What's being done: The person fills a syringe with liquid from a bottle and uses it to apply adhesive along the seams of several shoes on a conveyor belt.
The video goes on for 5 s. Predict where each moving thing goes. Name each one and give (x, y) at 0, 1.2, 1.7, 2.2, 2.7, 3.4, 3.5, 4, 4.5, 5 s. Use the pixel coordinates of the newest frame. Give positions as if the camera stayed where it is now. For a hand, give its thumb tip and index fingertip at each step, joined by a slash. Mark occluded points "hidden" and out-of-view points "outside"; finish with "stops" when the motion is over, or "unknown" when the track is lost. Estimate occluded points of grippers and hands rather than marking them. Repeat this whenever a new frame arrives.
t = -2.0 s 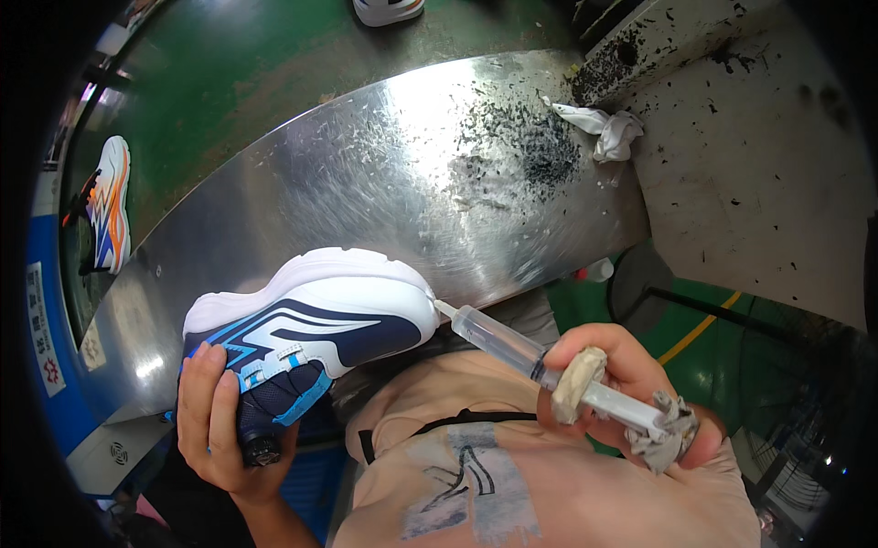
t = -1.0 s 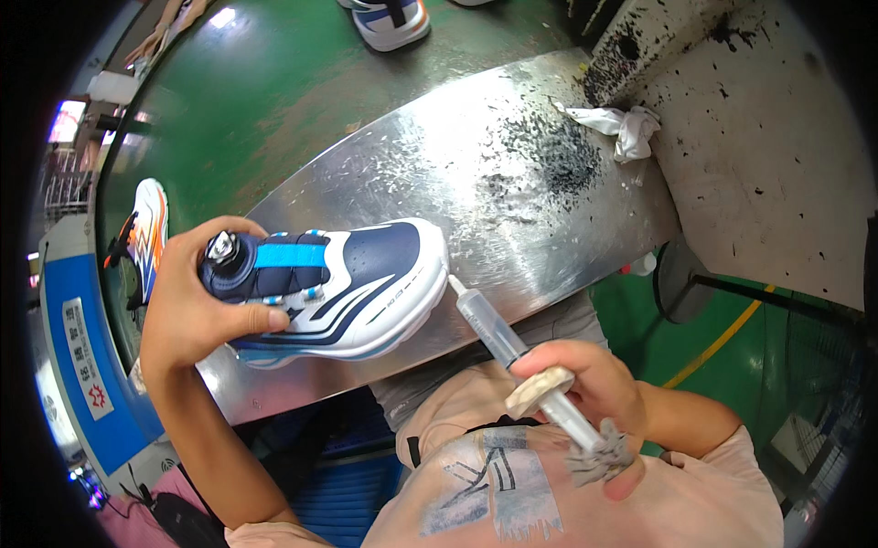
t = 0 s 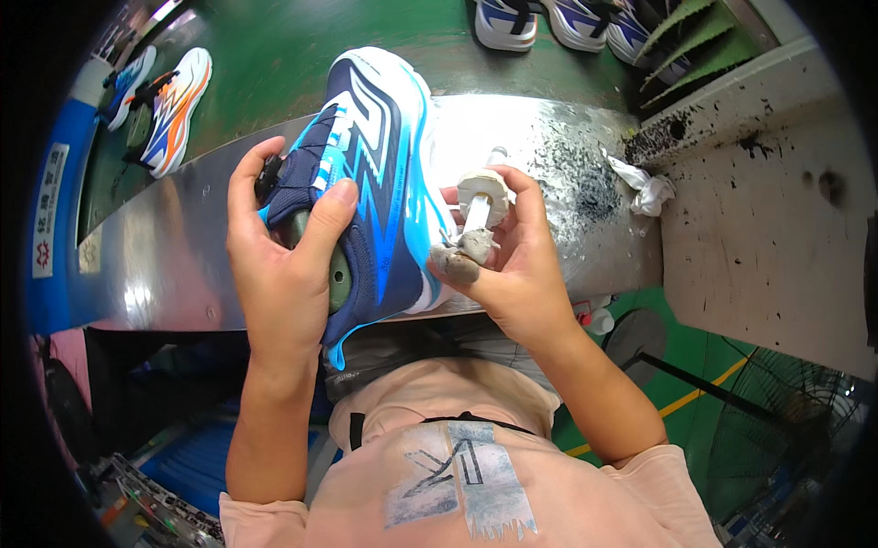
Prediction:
navy and blue sneaker: (368, 203) (341, 234) (333, 236) (327, 236) (328, 238) (321, 248) (321, 250) (317, 248) (305, 198) outside
tape-wrapped plastic syringe: (483, 201) (565, 260) (559, 274) (535, 268) (630, 246) (424, 172) (420, 173) (409, 181) (583, 219) (554, 230)
left hand: (349, 182)/(294, 144) (269, 208)/(229, 199) (256, 232)/(225, 210) (255, 238)/(224, 216) (252, 247)/(218, 226) (249, 269)/(264, 242) (249, 270)/(265, 242) (257, 263)/(271, 236) (231, 205)/(254, 182) outside
right hand: (432, 260)/(479, 176) (520, 347)/(560, 233) (714, 284)/(539, 243) (711, 283)/(508, 239) (770, 312)/(592, 203) (386, 245)/(414, 146) (383, 242)/(410, 147) (406, 239)/(399, 153) (539, 243)/(574, 193) (542, 266)/(552, 217)

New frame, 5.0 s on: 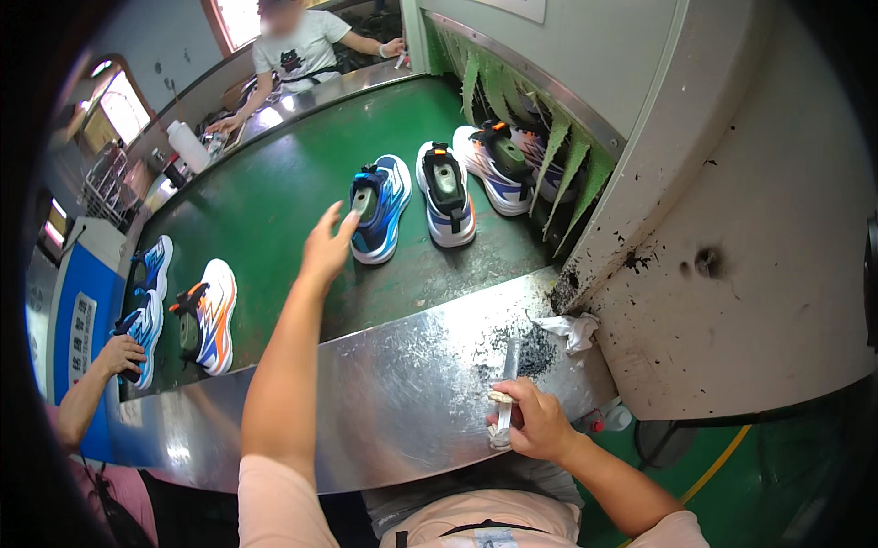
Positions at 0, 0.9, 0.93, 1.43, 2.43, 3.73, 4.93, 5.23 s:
white and orange sneaker: (209, 316) (259, 363) (261, 371) (337, 407) (350, 447) (359, 458) (349, 468) (353, 469)
tape-wrapped plastic syringe: (505, 392) (509, 394) (508, 394) (527, 442) (518, 424) (252, 429) (402, 496) (466, 493)
left hand: (346, 220)/(331, 210) (271, 413)/(253, 397) (284, 424)/(265, 409) (307, 435)/(313, 362) (350, 483)/(354, 463) (398, 530)/(394, 510) (382, 522)/(387, 511) (378, 512)/(378, 500)
right hand: (506, 418)/(496, 386) (491, 421)/(500, 383) (490, 421)/(499, 383) (510, 508)/(515, 421) (505, 488)/(519, 398) (187, 372)/(253, 417) (413, 513)/(410, 479) (529, 503)/(460, 478)

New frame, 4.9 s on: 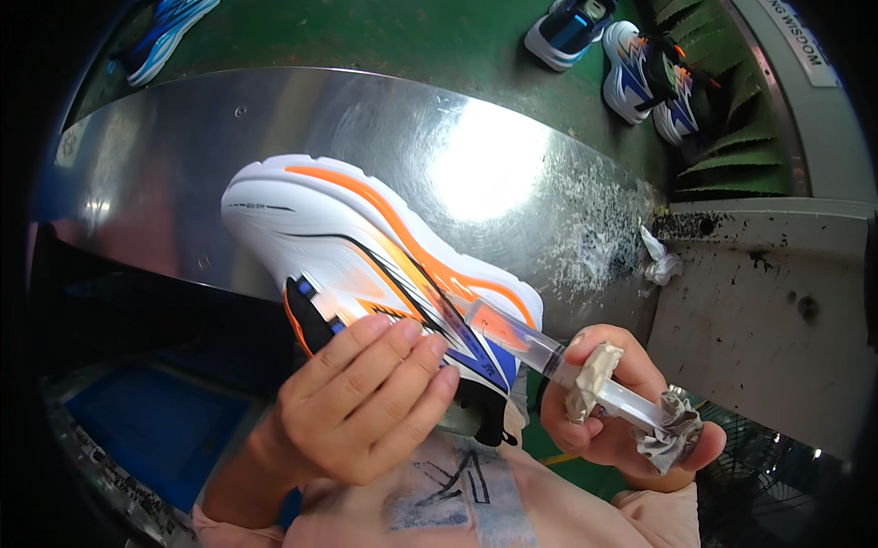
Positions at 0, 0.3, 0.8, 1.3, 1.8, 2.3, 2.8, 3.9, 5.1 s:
white and orange sneaker: (384, 281) (408, 286) (464, 280) (497, 257) (546, 291) (552, 309) (551, 290) (391, 331) (459, 272)
tape-wrapped plastic syringe: (579, 375) (610, 386) (620, 359) (619, 345) (638, 347) (619, 388) (612, 321) (621, 377) (622, 394)
left hand: (414, 393)/(439, 379) (422, 377)/(442, 358) (459, 372)/(449, 312) (457, 317)/(502, 215) (535, 281)/(550, 193) (584, 232)/(538, 197) (574, 327)/(615, 269) (362, 398)/(357, 399) (381, 308)/(406, 211)
right hand: (721, 412)/(538, 341) (724, 417)/(577, 361) (699, 377)/(565, 337) (696, 375)/(568, 323) (699, 388)/(589, 321) (668, 470)/(576, 349) (665, 338)/(613, 305) (794, 401)/(588, 356) (688, 487)/(623, 365)

